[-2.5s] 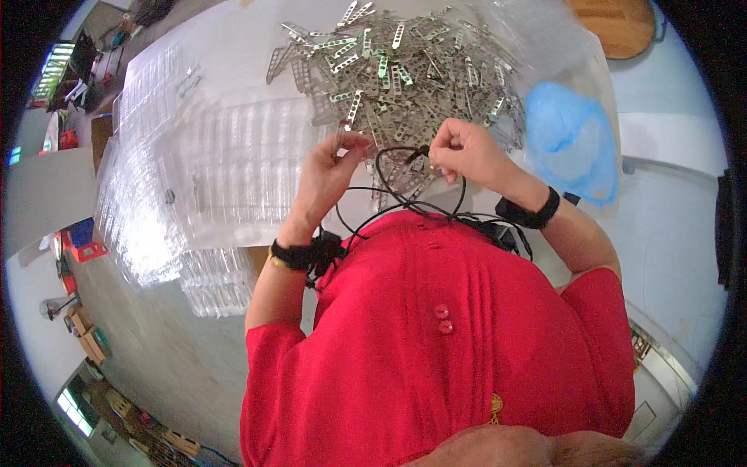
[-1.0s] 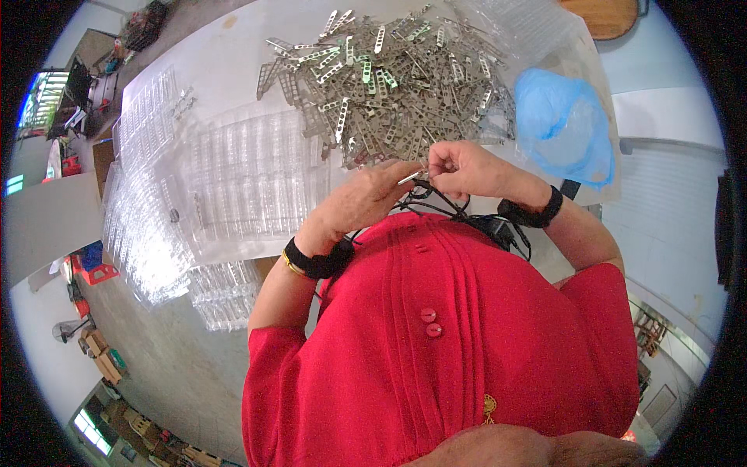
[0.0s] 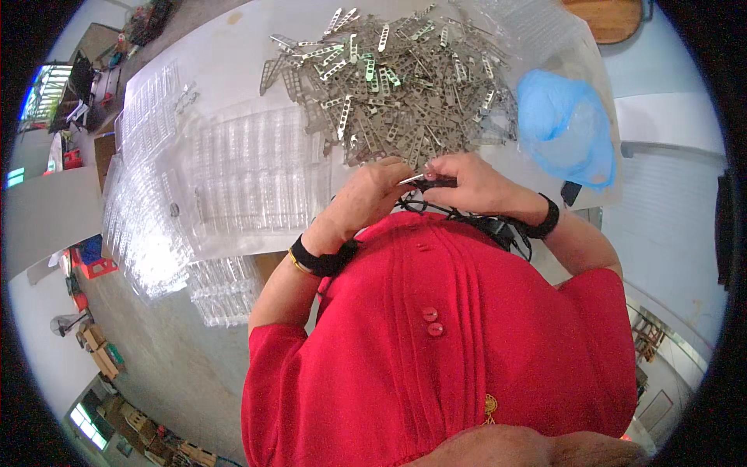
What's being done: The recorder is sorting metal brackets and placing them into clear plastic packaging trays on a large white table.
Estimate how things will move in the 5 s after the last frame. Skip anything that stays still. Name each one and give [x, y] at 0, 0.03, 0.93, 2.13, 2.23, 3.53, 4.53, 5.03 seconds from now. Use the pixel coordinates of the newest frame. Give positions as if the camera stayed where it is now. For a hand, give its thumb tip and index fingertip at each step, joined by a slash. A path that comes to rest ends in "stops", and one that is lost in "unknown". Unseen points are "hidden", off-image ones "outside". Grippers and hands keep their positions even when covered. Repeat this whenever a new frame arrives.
black cable loop with strap: [430, 183] [430, 183] [432, 182] [429, 190] [430, 189] [419, 162] stops
perforated silver metal bracket: [411, 180] [411, 180] [423, 195] [413, 164] [410, 157] [371, 137] [356, 143] [338, 134]
left hand: [407, 187]/[406, 181] [408, 187]/[406, 182] [430, 208]/[427, 192] [417, 179]/[420, 169] [414, 183]/[422, 174] [379, 154]/[380, 136] [386, 156]/[381, 134] [368, 148]/[367, 128]
right hand: [428, 199]/[430, 182] [428, 198]/[431, 182] [426, 190]/[429, 178] [430, 197]/[429, 181] [431, 197]/[431, 182] [432, 185]/[437, 169] [415, 182]/[421, 160] [430, 187]/[433, 190]

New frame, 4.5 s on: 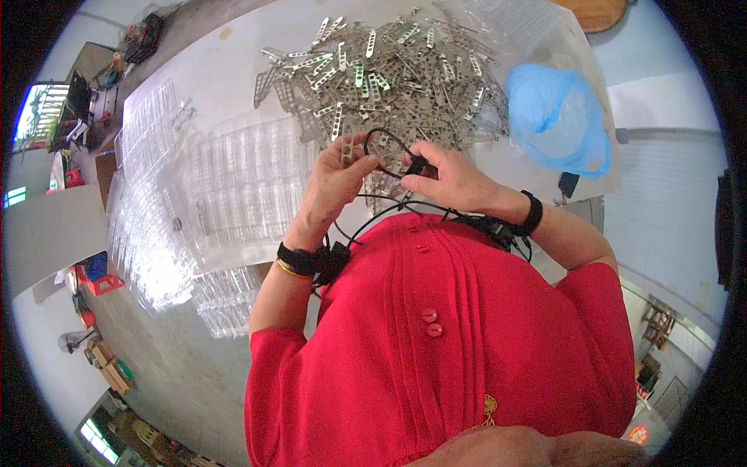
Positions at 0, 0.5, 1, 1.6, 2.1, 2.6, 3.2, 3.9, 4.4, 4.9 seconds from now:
black cable loop with strap: [404, 160] [402, 162] [401, 166] [405, 165] [421, 170] [422, 214] [408, 222] [397, 213] stops
perforated silver metal bracket: [347, 148] [329, 140] [327, 149] [323, 157] [331, 166] [350, 185] [378, 200] [366, 145] [336, 162] [327, 162]
left hand: [376, 158]/[370, 138] [358, 152]/[356, 133] [344, 162]/[349, 147] [339, 176]/[343, 171] [337, 176]/[343, 173] [352, 188]/[359, 186] [380, 208]/[386, 203] [361, 152]/[368, 156] [338, 165]/[342, 176] [328, 168]/[335, 176]
right hand: [406, 182]/[411, 161] [421, 186]/[425, 189] [426, 193]/[422, 177] [427, 181]/[429, 170] [432, 172]/[437, 172] [450, 216]/[435, 214] [429, 224]/[423, 222] [367, 136]/[365, 132] [398, 190]/[370, 187] [394, 193]/[371, 188]

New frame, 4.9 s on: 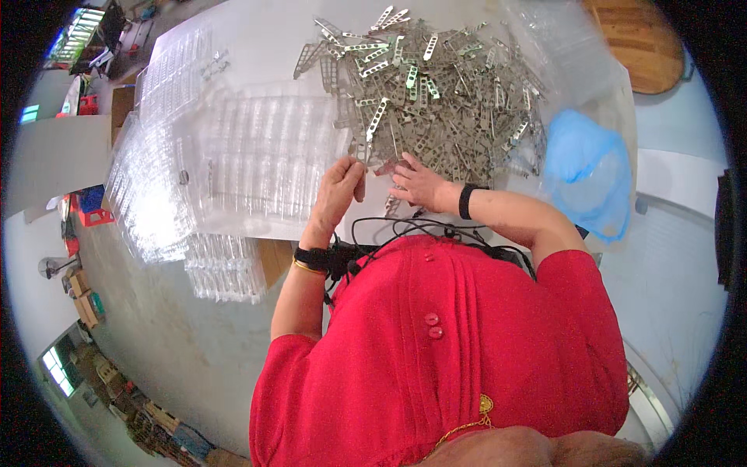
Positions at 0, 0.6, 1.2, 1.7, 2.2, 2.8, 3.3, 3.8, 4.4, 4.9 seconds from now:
perforated silver metal bracket: [361, 158] [377, 160] [409, 155] [401, 165] [395, 162] [382, 167] [374, 173] [375, 166] [378, 155] [387, 148]
perforated silver metal bracket: hidden hidden hidden hidden hidden hidden hidden [431, 91] [429, 92] [407, 126]
left hand: [361, 165]/[365, 174] [378, 170]/[383, 171] [418, 181]/[420, 178] [390, 161]/[401, 160] [383, 157]/[396, 162] [381, 165]/[386, 165] [373, 171]/[381, 171] [375, 165]/[384, 163] [375, 149]/[387, 148] [379, 137]/[379, 143]
right hand: [414, 201]/[393, 190] [413, 172]/[401, 167] [432, 156]/[421, 138] [430, 154]/[431, 145] [409, 184]/[411, 174] [429, 139]/[432, 143] [427, 104]/[431, 98] [437, 106]/[439, 104] [439, 96]/[440, 95] [441, 152]/[438, 148]

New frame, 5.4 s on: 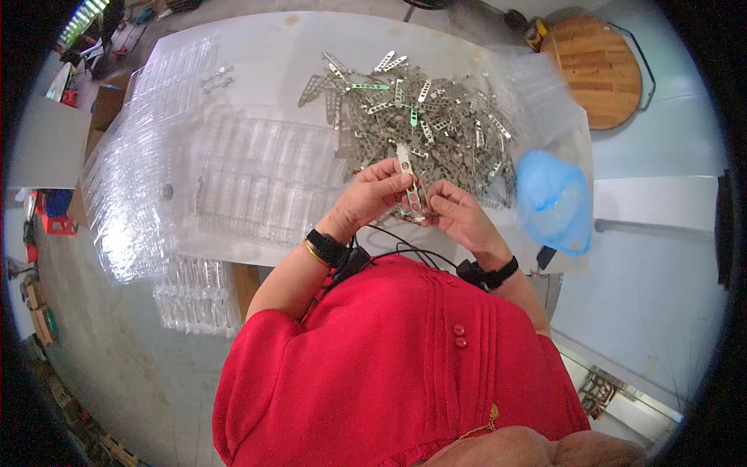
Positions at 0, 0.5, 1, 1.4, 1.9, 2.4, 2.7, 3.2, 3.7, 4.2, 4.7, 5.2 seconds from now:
perforated silver metal bracket: [424, 196] [411, 193] [435, 168] [438, 173] [442, 172] [434, 186] [432, 188] [431, 184] [432, 183] [428, 185] [417, 190] [414, 190]
left hand: [404, 175]/[410, 177] [400, 181]/[408, 184] [406, 173]/[413, 180] [409, 173]/[418, 176] [405, 178]/[415, 168] [410, 185]/[414, 162] [411, 186]/[414, 161] [408, 184]/[410, 169] [403, 174]/[405, 175] [401, 173]/[400, 178] [409, 184]/[420, 185] [412, 180]/[412, 186]
right hand: [436, 196]/[429, 198] [418, 200]/[409, 191] [429, 184]/[429, 191] [433, 189]/[432, 191] [440, 190]/[443, 198] [433, 198]/[438, 204] [432, 200]/[434, 205] [431, 198]/[434, 204] [433, 197]/[434, 202] [436, 195]/[431, 198] [421, 199]/[412, 203] [421, 193]/[407, 196]

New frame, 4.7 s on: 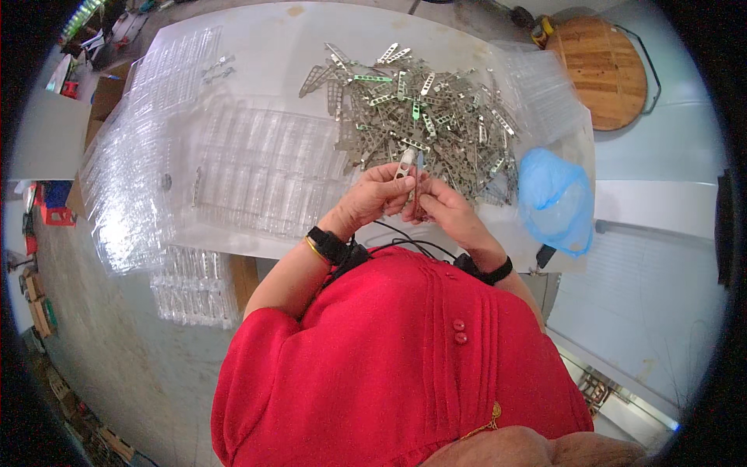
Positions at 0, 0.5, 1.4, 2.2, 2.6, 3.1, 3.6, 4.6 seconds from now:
perforated silver metal bracket: [402, 177] [399, 173] [407, 172] [394, 180] [393, 176] [402, 184] [407, 183] [455, 199]
perforated silver metal bracket: [418, 184] [415, 184] [437, 177] [430, 173] [423, 176] [419, 199] [451, 197] [465, 200]
left hand: [410, 178]/[422, 179] [413, 174]/[413, 180] [406, 168]/[414, 165] [402, 164]/[413, 167] [409, 168]/[410, 171] [413, 180]/[419, 186] [412, 170]/[420, 178] [453, 189]/[454, 179]
right hand: [421, 193]/[412, 197] [423, 188]/[408, 190] [440, 186]/[431, 174] [441, 179]/[430, 169] [431, 187]/[422, 177] [430, 209]/[423, 213] [454, 203]/[456, 200] [467, 206]/[468, 201]

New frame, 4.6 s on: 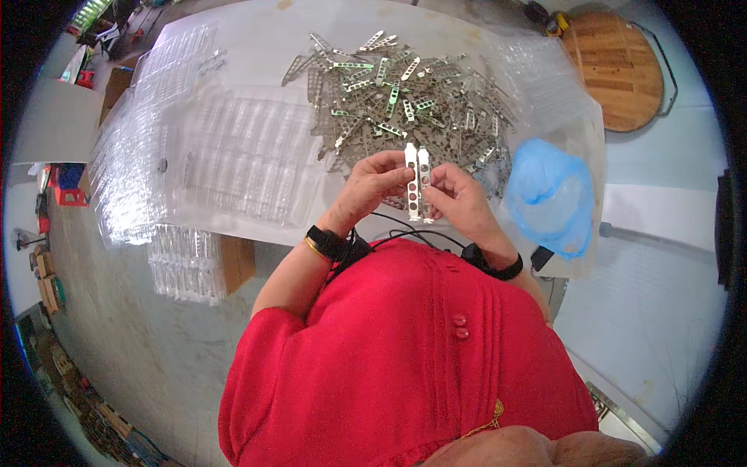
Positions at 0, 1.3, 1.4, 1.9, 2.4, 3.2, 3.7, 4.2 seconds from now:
perforated silver metal bracket: [413, 182] [403, 185] [401, 184] [416, 188] [437, 193] [426, 189] [398, 170] [374, 170]
perforated silver metal bracket: [425, 183] [421, 184] [424, 182] [425, 190] [448, 192] [437, 191] [410, 182] [396, 185]
left hand: [409, 171]/[414, 161] [401, 176]/[401, 172] [398, 170]/[397, 171] [414, 177]/[417, 179] [430, 178]/[434, 175] [424, 179]/[420, 162] [397, 174]/[393, 157] [375, 174]/[367, 162]
right hand: [426, 190]/[428, 185] [419, 193]/[422, 187] [422, 189]/[426, 185] [429, 189]/[429, 185] [450, 189]/[451, 189] [438, 189]/[442, 191] [412, 180]/[416, 181] [389, 176]/[394, 176]

